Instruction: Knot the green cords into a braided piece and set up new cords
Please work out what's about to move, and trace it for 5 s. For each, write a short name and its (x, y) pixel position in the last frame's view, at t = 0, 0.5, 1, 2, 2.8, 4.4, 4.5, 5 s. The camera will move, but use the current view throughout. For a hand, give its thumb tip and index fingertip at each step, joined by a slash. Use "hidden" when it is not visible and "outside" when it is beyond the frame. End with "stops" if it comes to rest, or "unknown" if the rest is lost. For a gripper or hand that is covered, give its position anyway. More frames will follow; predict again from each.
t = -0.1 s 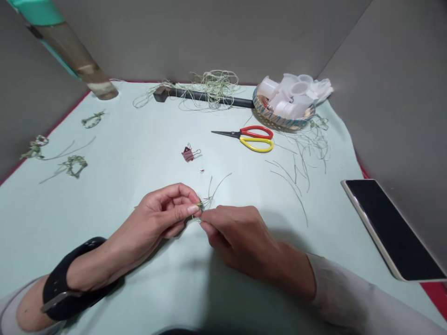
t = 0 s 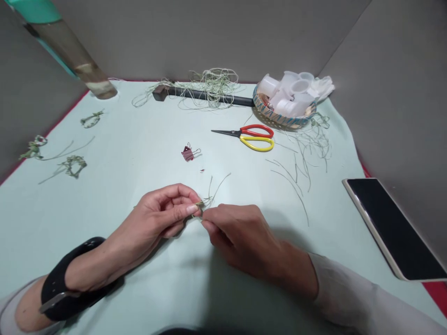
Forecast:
green knotted cord piece with loose strands: (200, 207) (199, 208) (195, 210) (197, 224) (198, 224) (199, 225) (197, 221) (187, 213)
left hand: (207, 204)/(200, 208) (201, 209)/(199, 214) (192, 212)/(192, 209) (185, 225)/(195, 219) (202, 218)/(205, 225) (180, 225)/(197, 226) (181, 223)/(199, 230) (191, 207)/(186, 215)
right hand: (212, 222)/(214, 238) (208, 223)/(203, 236) (201, 217)/(189, 224) (191, 228)/(206, 229) (196, 224)/(207, 229) (197, 223)/(207, 219) (199, 221)/(209, 209) (220, 203)/(223, 191)

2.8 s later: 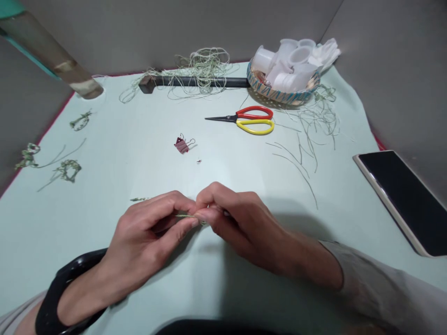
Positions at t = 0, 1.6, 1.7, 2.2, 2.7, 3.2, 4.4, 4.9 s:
green knotted cord piece with loose strands: (196, 217) (196, 218) (193, 214) (181, 207) (179, 214) (171, 216) (184, 216) (197, 225)
left hand: (200, 211)/(204, 218) (176, 220)/(192, 219) (177, 217)/(196, 223) (186, 201)/(182, 209) (181, 212)/(174, 224) (182, 212)/(176, 222) (193, 210)/(182, 225) (201, 221)/(190, 232)
right hand: (191, 217)/(204, 222) (193, 216)/(204, 211) (195, 214)/(206, 201) (215, 193)/(218, 179) (222, 179)/(219, 170) (226, 167)/(225, 160) (209, 214)/(216, 229) (196, 197)/(211, 209)

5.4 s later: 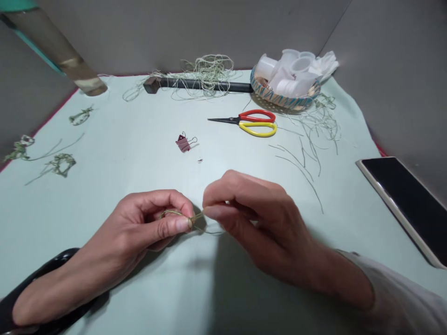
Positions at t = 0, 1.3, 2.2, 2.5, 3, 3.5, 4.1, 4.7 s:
green knotted cord piece with loose strands: (191, 221) (196, 232) (196, 227) (195, 224) (193, 226) (187, 214) (187, 203) (188, 203)
right hand: (202, 209)/(211, 229) (207, 222)/(214, 239) (207, 211)/(217, 219) (209, 206)/(211, 211) (195, 220)/(203, 231) (198, 208)/(199, 205) (218, 189)/(205, 200) (190, 235)/(188, 248)

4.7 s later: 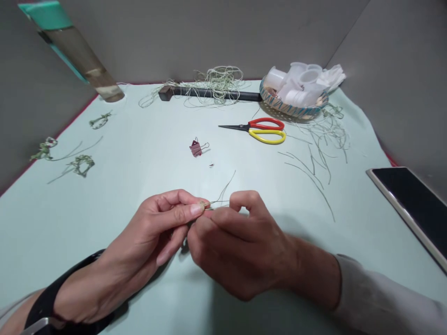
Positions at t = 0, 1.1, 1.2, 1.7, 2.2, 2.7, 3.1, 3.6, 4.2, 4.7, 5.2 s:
left hand: (215, 205)/(203, 216) (202, 204)/(204, 213) (202, 207)/(205, 215) (205, 209)/(205, 216) (201, 208)/(205, 217) (202, 209)/(207, 211) (203, 208)/(208, 220) (201, 214)/(209, 221) (203, 214)/(212, 223) (205, 213)/(207, 215) (198, 211)/(206, 217)
right hand: (207, 237)/(202, 250) (209, 209)/(205, 218) (210, 209)/(206, 220) (214, 214)/(210, 223) (204, 223)/(209, 194) (210, 218)/(210, 203) (207, 223)/(213, 200) (208, 221)/(216, 204) (212, 218)/(214, 210) (212, 218)/(213, 207) (209, 221)/(210, 209)

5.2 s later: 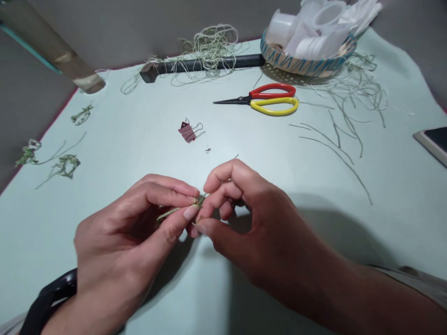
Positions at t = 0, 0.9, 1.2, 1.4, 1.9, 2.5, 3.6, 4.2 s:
green knotted cord piece with loose strands: (198, 203) (204, 209) (201, 208) (201, 210) (199, 213) (202, 211) (202, 211) (199, 216)
left hand: (190, 207)/(197, 215) (200, 208)/(205, 223) (203, 208)/(203, 224) (201, 212)/(199, 219) (223, 192)/(211, 196) (202, 212)/(199, 218) (203, 211)/(202, 218) (209, 208)/(202, 218)
right hand: (206, 217)/(205, 203) (203, 216)/(213, 220) (201, 211)/(211, 229) (201, 211)/(212, 235) (208, 216)/(210, 229) (206, 215)/(211, 226) (215, 204)/(216, 230) (217, 210)/(210, 228)

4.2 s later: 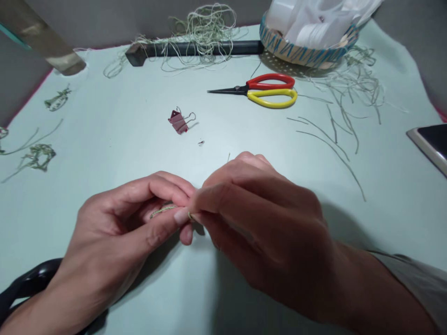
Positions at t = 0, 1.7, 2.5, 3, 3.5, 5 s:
green knotted cord piece with loose strands: (189, 214) (210, 233) (209, 227) (206, 233) (199, 224) (207, 235)
left hand: (200, 206)/(192, 217) (211, 226)/(199, 231) unknown
right hand: (209, 207)/(200, 227) (204, 179)/(213, 203) (204, 192)/(192, 199) (190, 197)/(181, 212) (191, 200)/(185, 204) (195, 193)/(218, 218)

